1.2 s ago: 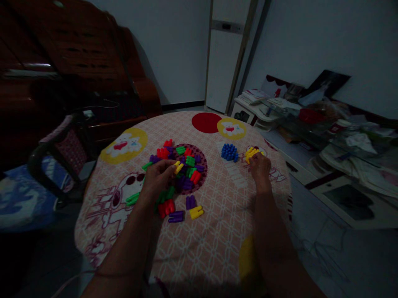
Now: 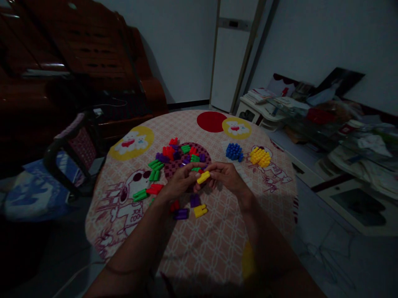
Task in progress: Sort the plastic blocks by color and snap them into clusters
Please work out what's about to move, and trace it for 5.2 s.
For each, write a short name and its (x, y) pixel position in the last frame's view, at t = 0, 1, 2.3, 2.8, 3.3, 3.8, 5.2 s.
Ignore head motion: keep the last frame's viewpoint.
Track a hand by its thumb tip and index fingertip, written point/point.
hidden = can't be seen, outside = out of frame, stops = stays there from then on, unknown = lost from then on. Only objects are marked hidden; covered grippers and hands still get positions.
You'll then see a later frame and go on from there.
yellow plastic block: (200, 210) (206, 210) (207, 176) (210, 180) (211, 190) (208, 176) (250, 153)
left hand: (204, 174)/(205, 167) (204, 209)/(207, 206) (211, 180)/(207, 176) (207, 180)/(208, 173) (209, 191)/(212, 186) (208, 176)/(207, 175) (194, 167)/(193, 164)
right hand: (207, 175)/(204, 173) (263, 164)/(262, 164) (207, 178)/(207, 175) (210, 175)/(210, 172) (215, 188)/(211, 190) (210, 180)/(209, 178) (253, 151)/(252, 149)

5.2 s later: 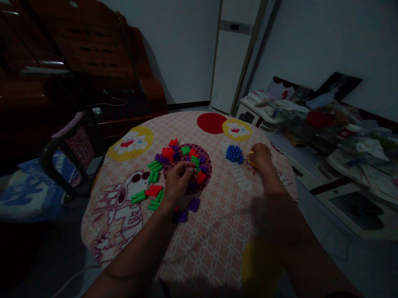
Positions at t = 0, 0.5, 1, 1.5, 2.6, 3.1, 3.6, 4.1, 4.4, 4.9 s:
red plastic block: (201, 178) (201, 178) (195, 180) (238, 172) (273, 180) stops
red plastic block: (170, 153) (170, 153) (170, 153) (170, 153) (192, 157) (241, 180) (259, 189) (253, 179) (264, 177) (266, 178)
left hand: (194, 169)/(193, 166) (172, 161)/(172, 159) (159, 161)/(159, 157) (161, 160)/(161, 155) (191, 162)/(189, 157) (241, 180)/(238, 176) (255, 191)/(262, 189) (255, 185)/(254, 183) (267, 184)/(264, 181) (267, 184)/(269, 175)
right hand: (253, 154)/(252, 151) (235, 155)/(233, 154) (197, 185)/(196, 177) (239, 169)/(236, 166) (275, 177)/(271, 178) (276, 178)/(271, 178) (278, 179)/(271, 179) (277, 178)/(271, 179) (277, 177)/(270, 183) (276, 177)/(271, 184)

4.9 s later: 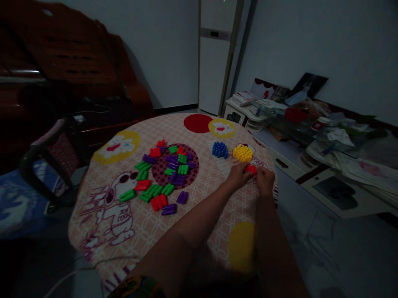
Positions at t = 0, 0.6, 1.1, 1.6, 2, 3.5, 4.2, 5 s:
red plastic block: (155, 152) hidden hidden (243, 169) (247, 171) hidden hidden hidden
red plastic block: (159, 202) (159, 202) (159, 202) (159, 202) (159, 202) hidden (172, 178) (247, 171)
left hand: (250, 174)/(251, 166) (169, 142)/(165, 135) (162, 145)/(159, 145) (237, 167)/(242, 166) (244, 175)/(246, 166) (169, 194)/(172, 195) (171, 182)/(168, 179) (243, 170)/(244, 168)

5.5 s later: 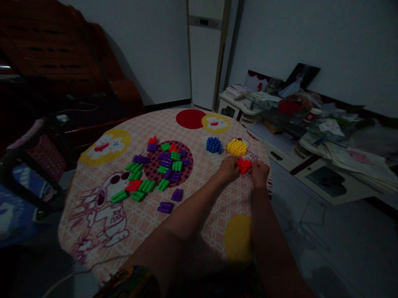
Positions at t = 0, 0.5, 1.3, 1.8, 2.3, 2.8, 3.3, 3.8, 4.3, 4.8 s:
red plastic block: (173, 147) (185, 148) (204, 150) (241, 165) (240, 165) hidden hidden hidden hidden hidden
red plastic block: (152, 141) (152, 141) (152, 141) (152, 141) (152, 141) (152, 141) (188, 150) (227, 161) (233, 167) (234, 165)
left hand: (237, 168)/(240, 166) (185, 146)/(186, 138) (203, 150)/(204, 151) (241, 174)/(239, 170) (240, 175)/(240, 168) (201, 146)/(202, 142) (160, 141)/(156, 139) (222, 160)/(228, 157) (228, 164)/(234, 164) (233, 170)/(235, 168)

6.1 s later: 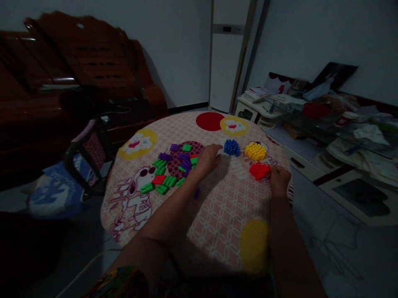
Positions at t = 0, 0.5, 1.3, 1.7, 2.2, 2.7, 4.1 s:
red plastic block: (194, 156) (194, 156) (197, 158) (214, 169) (226, 181) (241, 179) (269, 177)
left hand: (218, 156)/(221, 149) (191, 160)/(193, 158) (196, 159)/(197, 157) (211, 170)/(212, 168) (225, 181)/(221, 179) (217, 173)/(216, 170) (168, 177)/(166, 172)
right hand: (271, 167)/(268, 172) (271, 167)/(268, 172) (271, 166)/(268, 171) (279, 167)/(273, 168) (226, 184)/(222, 177) (239, 183)/(240, 180) (263, 179)/(267, 179)

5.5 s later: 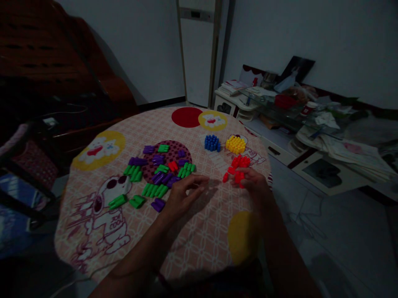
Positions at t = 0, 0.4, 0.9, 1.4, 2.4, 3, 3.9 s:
red plastic block: (239, 176) (254, 164) (250, 164) (250, 163) hidden hidden hidden
right hand: (240, 182)/(237, 173) (249, 168)/(256, 163) (245, 168)/(249, 162) (245, 167)/(248, 160) (232, 171)/(231, 172) (246, 176)/(242, 177) (248, 170)/(245, 174)

